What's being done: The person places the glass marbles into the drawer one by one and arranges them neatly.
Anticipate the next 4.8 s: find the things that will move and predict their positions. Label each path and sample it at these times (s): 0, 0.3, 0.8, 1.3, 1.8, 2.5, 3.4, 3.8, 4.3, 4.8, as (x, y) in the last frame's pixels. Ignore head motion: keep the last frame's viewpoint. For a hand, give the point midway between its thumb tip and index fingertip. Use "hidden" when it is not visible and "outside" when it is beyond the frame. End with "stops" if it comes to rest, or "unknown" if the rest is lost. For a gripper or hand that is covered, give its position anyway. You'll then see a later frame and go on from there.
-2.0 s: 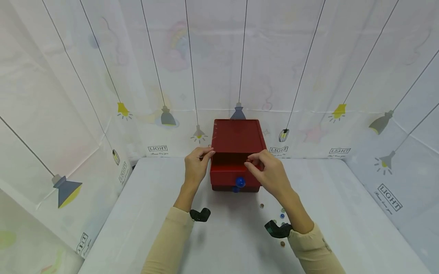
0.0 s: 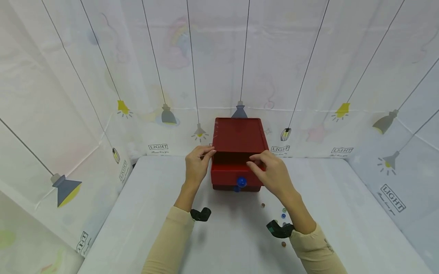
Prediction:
right hand: (254, 162) (255, 163) (259, 163) (265, 164) (267, 168) (266, 180) (266, 190) (265, 191) stops

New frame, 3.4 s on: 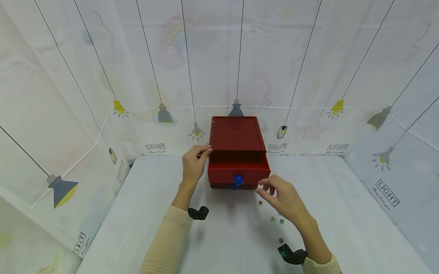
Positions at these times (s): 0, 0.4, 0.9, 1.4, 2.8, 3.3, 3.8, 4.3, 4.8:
right hand: (262, 187) (262, 189) (263, 189) (265, 191) (265, 195) (265, 196) (266, 198) stops

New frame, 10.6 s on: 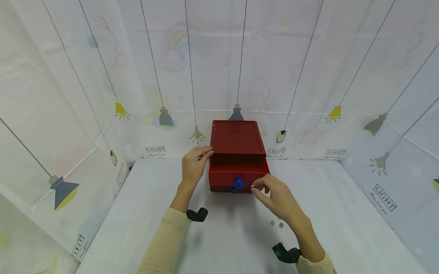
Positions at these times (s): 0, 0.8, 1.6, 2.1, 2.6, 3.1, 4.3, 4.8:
reddish-brown glass marble: (253, 186) (251, 175) (248, 161) hidden hidden hidden hidden hidden
right hand: (257, 188) (255, 177) (253, 163) (252, 160) (256, 159) (267, 161) (288, 178) (289, 184)

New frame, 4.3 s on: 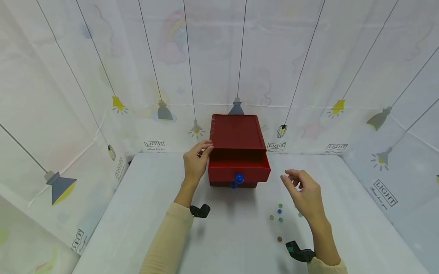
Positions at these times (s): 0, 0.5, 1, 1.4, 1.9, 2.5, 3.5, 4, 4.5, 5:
yellow-green glass marble: (272, 218) (272, 218) (272, 218) (272, 218) (272, 218) (272, 218) (271, 216) (272, 217) (272, 214) (275, 207)
right hand: (288, 174) (290, 180) (289, 186) (287, 192) (283, 199) (280, 207) (275, 215) (276, 216) (275, 213) (278, 208)

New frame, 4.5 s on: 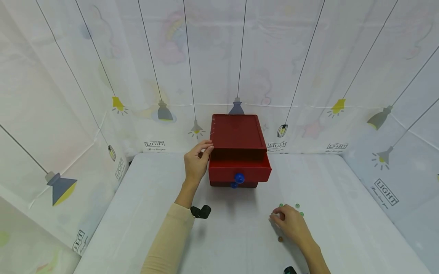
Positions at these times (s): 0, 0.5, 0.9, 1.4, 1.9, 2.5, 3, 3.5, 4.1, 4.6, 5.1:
yellow-green glass marble: (272, 214) (276, 207) (276, 203) (279, 199) (281, 194) (280, 183) (273, 170) (261, 163) (251, 157) (247, 157) hidden
right hand: (276, 213) (278, 207) (279, 204) (282, 199) (284, 194) (284, 184) (277, 171) (266, 165) (256, 159) stops

